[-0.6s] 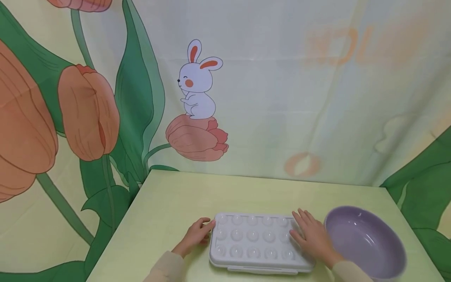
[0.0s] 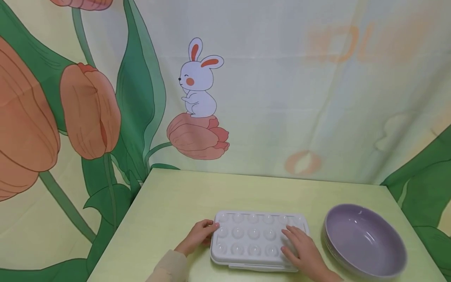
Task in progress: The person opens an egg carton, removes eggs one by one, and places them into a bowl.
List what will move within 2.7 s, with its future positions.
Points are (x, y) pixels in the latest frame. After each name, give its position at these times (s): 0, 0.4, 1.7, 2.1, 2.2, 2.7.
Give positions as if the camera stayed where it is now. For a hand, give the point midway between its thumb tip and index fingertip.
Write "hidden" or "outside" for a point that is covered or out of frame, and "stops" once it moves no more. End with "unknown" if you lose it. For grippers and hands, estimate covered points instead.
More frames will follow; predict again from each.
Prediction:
right hand: (271, 228) (270, 237) (261, 258) unknown

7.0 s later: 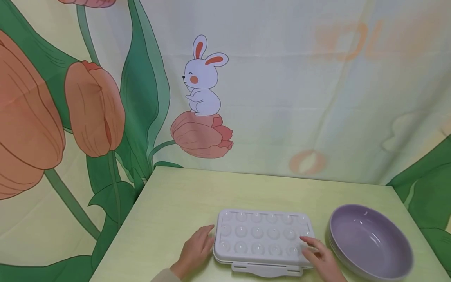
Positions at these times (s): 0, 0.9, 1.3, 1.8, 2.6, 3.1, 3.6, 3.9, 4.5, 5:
white plastic egg carton: (266, 239) (267, 239) (268, 238) (267, 235) (268, 234) (267, 230) (267, 225) (267, 224) stops
left hand: (210, 221) (213, 235) (213, 233) (214, 223) (213, 206) (214, 194) (215, 190) (215, 191) stops
right hand: (287, 232) (296, 244) (296, 238) (305, 224) (311, 208) (307, 196) (305, 188) (304, 187) (299, 189) (298, 192)

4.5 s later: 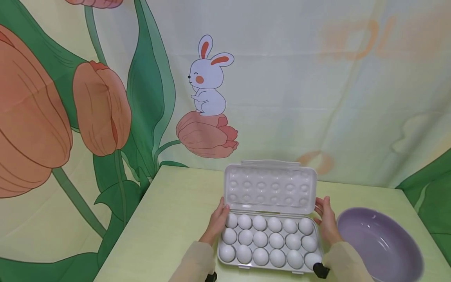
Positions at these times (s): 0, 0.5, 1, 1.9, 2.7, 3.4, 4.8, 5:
white egg: (306, 226) (306, 226) (306, 226) (306, 226) (303, 226) (302, 226) (332, 209) (342, 212)
left hand: (221, 193) (220, 194) (222, 195) (218, 216) stops
right hand: (305, 191) (303, 194) (303, 195) (294, 204) (289, 215) (289, 216) (311, 197) (320, 199)

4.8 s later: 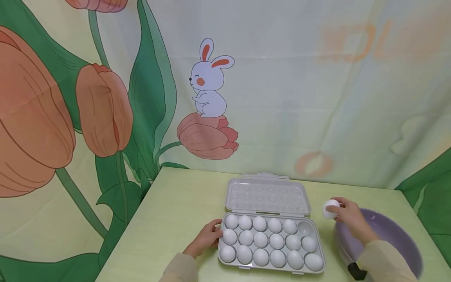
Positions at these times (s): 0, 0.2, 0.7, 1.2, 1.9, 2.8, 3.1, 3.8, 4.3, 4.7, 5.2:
white egg: (331, 208) (341, 211) (353, 225) (348, 237) (346, 238) (350, 240) (352, 240) stops
right hand: (311, 197) (319, 198) (333, 212) (327, 223) (324, 224) (328, 221) (329, 221) (335, 218) (336, 206) (315, 206) (294, 220)

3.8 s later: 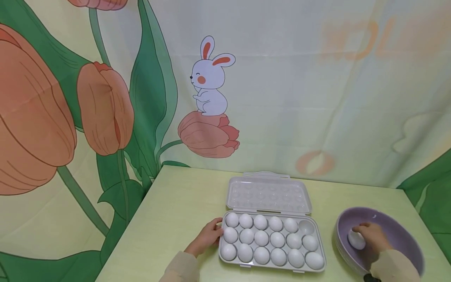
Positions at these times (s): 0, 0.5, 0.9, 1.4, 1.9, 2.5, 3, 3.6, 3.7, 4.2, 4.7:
white egg: (310, 243) (310, 243) (310, 243) (310, 243) (310, 243) (306, 241) (307, 240) (317, 220) (319, 218) (338, 211) (358, 217)
right hand: (336, 216) (337, 205) (316, 204) (295, 218) (293, 230) (292, 232) (292, 229) (300, 210) (302, 208) (320, 200) (336, 205)

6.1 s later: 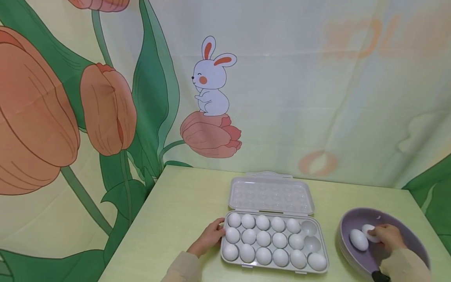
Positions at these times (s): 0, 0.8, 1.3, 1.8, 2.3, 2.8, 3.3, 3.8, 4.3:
right hand: (351, 220) (349, 224) (348, 223) (348, 208) (321, 200) (299, 225) (299, 243) (299, 248) (299, 249)

